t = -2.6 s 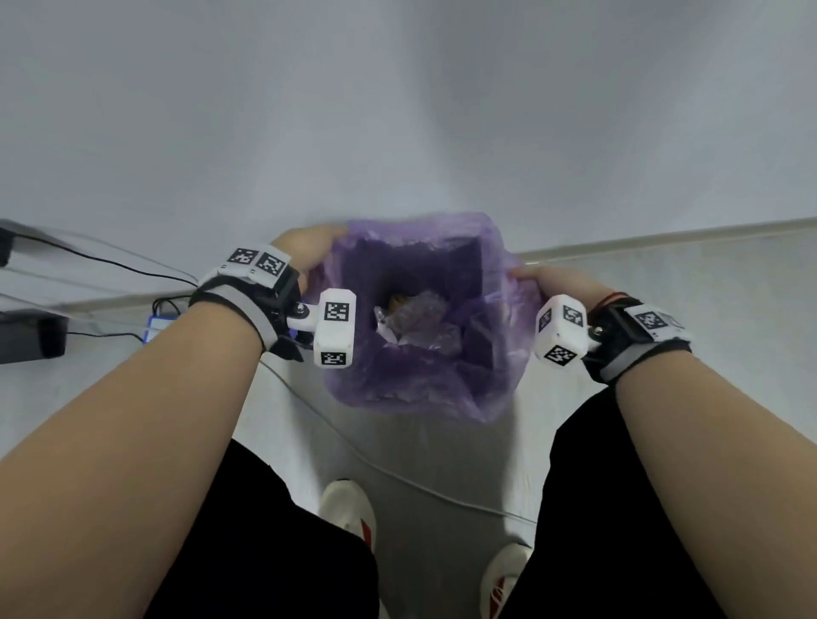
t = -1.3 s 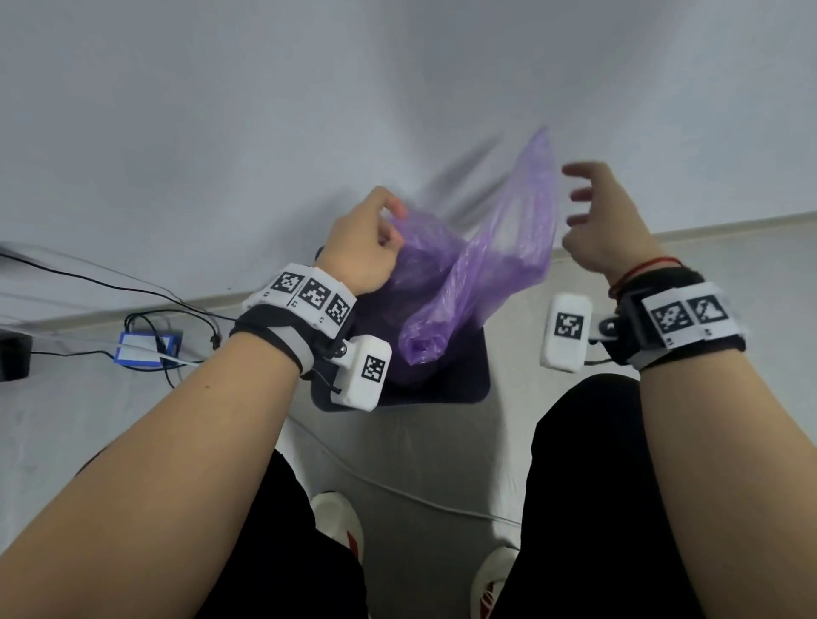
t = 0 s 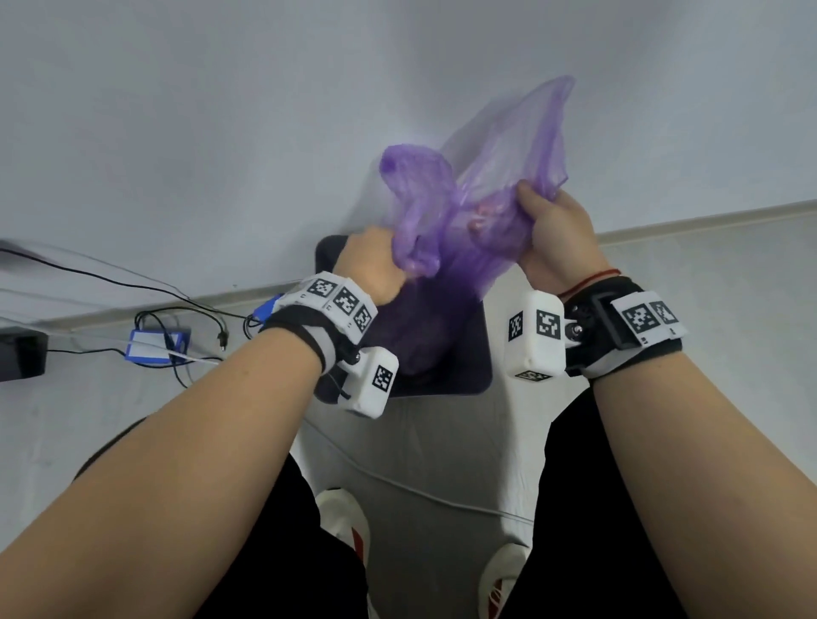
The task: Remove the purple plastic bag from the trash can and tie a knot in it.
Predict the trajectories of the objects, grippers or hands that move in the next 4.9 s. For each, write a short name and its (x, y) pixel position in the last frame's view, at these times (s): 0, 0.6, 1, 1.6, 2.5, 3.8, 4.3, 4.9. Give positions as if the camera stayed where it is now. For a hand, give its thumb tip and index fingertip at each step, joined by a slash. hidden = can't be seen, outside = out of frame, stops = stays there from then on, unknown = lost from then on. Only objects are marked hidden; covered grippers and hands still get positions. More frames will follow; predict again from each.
purple plastic bag with trash: (457, 243) (412, 262) (438, 256) (423, 257) (416, 284) (423, 282) (426, 302) (436, 307)
left hand: (420, 269)/(402, 248) (352, 161)/(383, 176) (453, 258)/(455, 257) (386, 184)/(408, 195) (474, 296)/(464, 286) (416, 214)/(433, 253) (460, 258)/(435, 227) (450, 304)/(434, 293)
right hand: (514, 191)/(505, 188) (419, 303)/(441, 305) (447, 244)/(435, 230) (415, 277)/(413, 269) (427, 230)/(403, 222) (414, 271)/(418, 239) (439, 262)/(434, 266) (460, 288)/(440, 255)

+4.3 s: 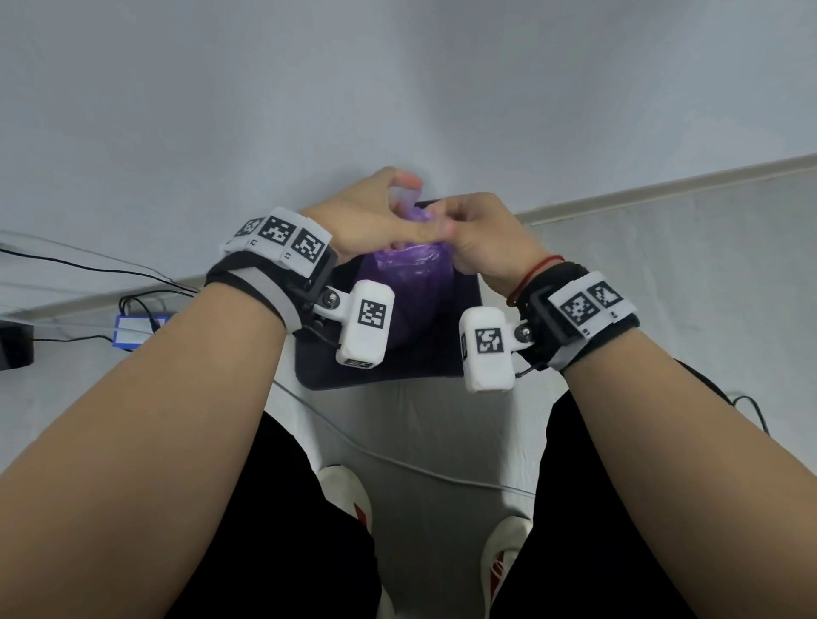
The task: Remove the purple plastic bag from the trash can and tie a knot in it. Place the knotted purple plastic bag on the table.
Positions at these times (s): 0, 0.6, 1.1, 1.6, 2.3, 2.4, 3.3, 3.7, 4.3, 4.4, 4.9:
purple plastic bag with trash: (414, 278) (424, 283) (412, 288) (407, 285) (407, 289) (403, 289) (401, 281) (391, 203) (651, 46) (637, 78) (526, 251)
left hand: (448, 227)/(421, 193) (440, 280)/(422, 268) (419, 205)/(420, 201) (340, 213)/(327, 228) (379, 242)/(389, 235) (371, 231)/(391, 239) (412, 236)/(393, 266) (383, 91)/(393, 138) (439, 126)/(460, 147) (445, 146)/(461, 162) (457, 211)/(461, 216)
right hand: (427, 233)/(420, 237) (451, 261)/(427, 225) (442, 243)/(442, 233) (491, 221)/(499, 241) (443, 177)/(453, 201) (439, 178)/(450, 204) (412, 186)/(400, 193) (399, 205)/(401, 225) outside outside (558, 226)/(557, 236)

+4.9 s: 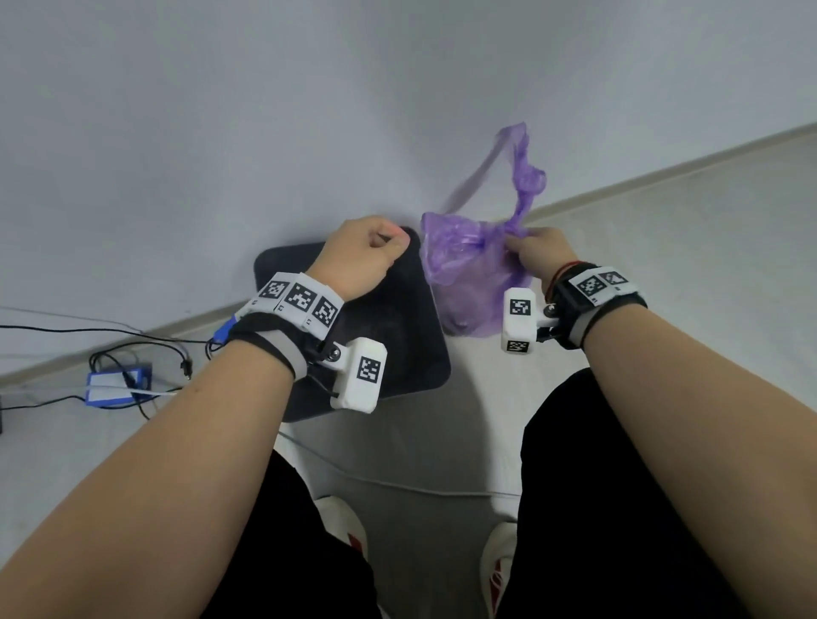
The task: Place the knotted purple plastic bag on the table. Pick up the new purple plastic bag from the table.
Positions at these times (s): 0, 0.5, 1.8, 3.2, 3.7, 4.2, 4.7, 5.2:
purple plastic bag with trash: (475, 265) (511, 233) stops
left hand: (403, 239)/(408, 243) (244, 446)/(251, 459) unknown
right hand: (500, 240)/(502, 248) (708, 417)/(701, 429) unknown

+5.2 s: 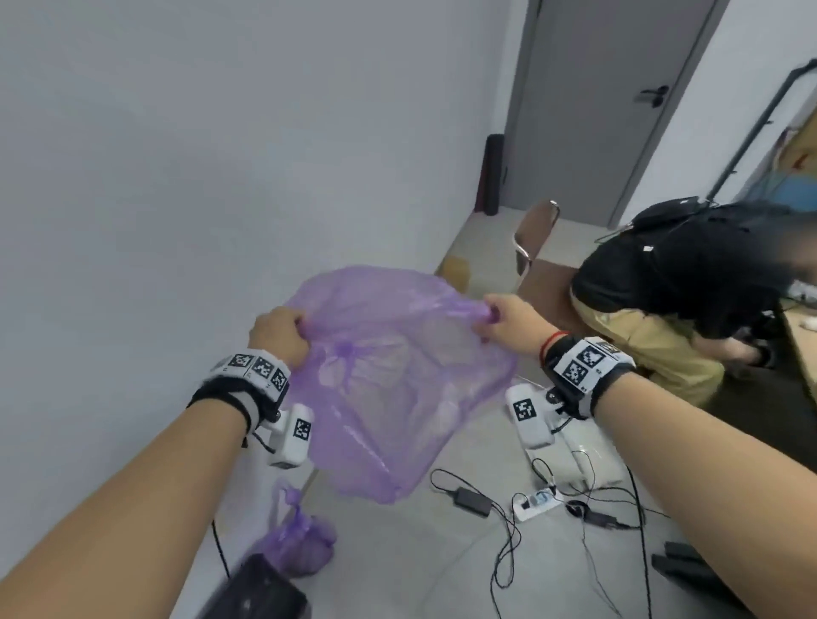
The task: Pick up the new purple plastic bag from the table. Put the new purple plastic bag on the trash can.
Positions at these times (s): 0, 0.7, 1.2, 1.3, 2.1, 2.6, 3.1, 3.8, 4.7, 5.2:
new empty purple plastic bag: (389, 376) (283, 555) outside outside outside outside (270, 617) outside (248, 616) outside
left hand: (293, 341)/(306, 338) (142, 600)/outside outside outside outside outside outside (218, 606)/(224, 603) outside outside
right hand: (475, 329)/(492, 325) (288, 450)/(291, 465) (269, 570)/(276, 560) (289, 598)/(285, 588) (276, 567)/(274, 573) (269, 595)/(272, 602) (232, 577)/(247, 544) (246, 589)/(248, 596) (257, 557)/(249, 528) outside/(285, 609)

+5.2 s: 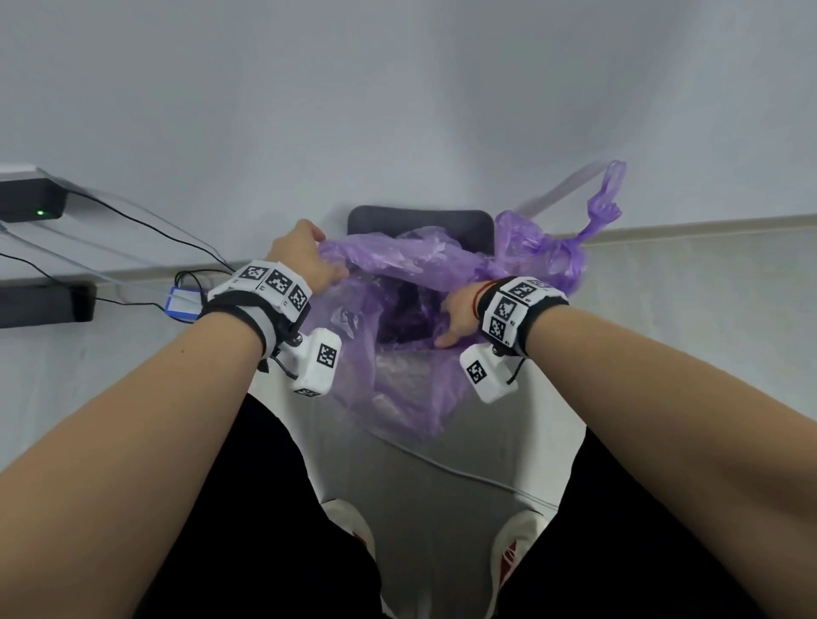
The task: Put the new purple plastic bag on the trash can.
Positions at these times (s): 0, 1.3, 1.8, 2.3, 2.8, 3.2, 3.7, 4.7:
new empty purple plastic bag: (398, 319) (401, 287) (414, 309) (424, 294) (415, 297) (410, 304) (406, 301) (392, 275)
black square trash can: (419, 271) (419, 271) (419, 271) (419, 271) (419, 271) (419, 271) (419, 271) (387, 263)
left hand: (343, 272)/(319, 240) (310, 286)/(315, 247) (330, 332)/(311, 327) (381, 270)/(353, 266) (341, 339)/(331, 268) (343, 292)/(317, 248) (326, 291)/(331, 241) (379, 295)/(303, 232)
right hand: (434, 349)/(451, 319) (479, 350)/(496, 344) (499, 355)/(511, 347) (513, 365)/(505, 349) (538, 329)/(526, 333) (525, 255)/(536, 242) (499, 246)/(498, 250) (470, 299)/(467, 290)

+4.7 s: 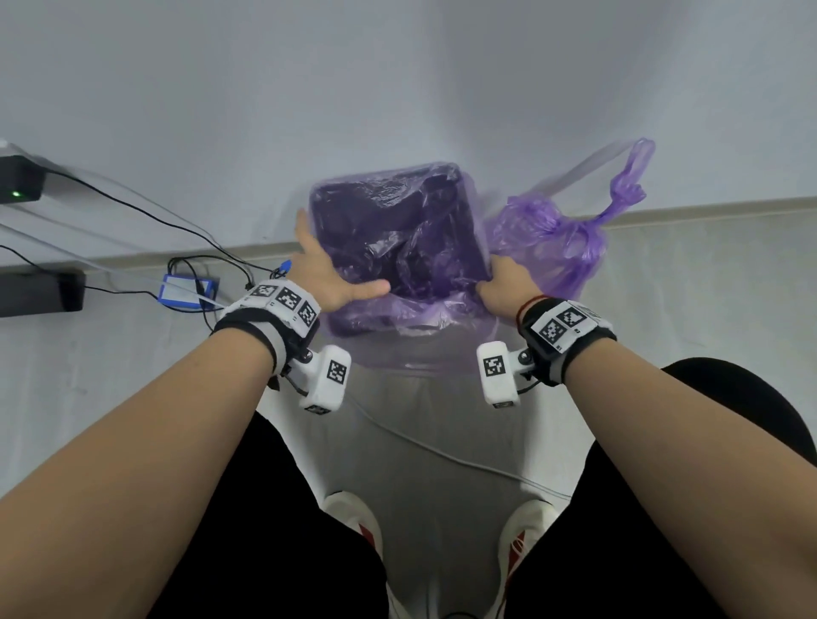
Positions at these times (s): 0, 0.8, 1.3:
new empty purple plastic bag: (400, 262) (393, 248) (392, 242)
left hand: (387, 283)/(304, 215) (302, 293)/(278, 252) (352, 259)/(333, 253)
right hand: (482, 287)/(478, 277) (507, 279)/(490, 278) (436, 241)/(454, 237)

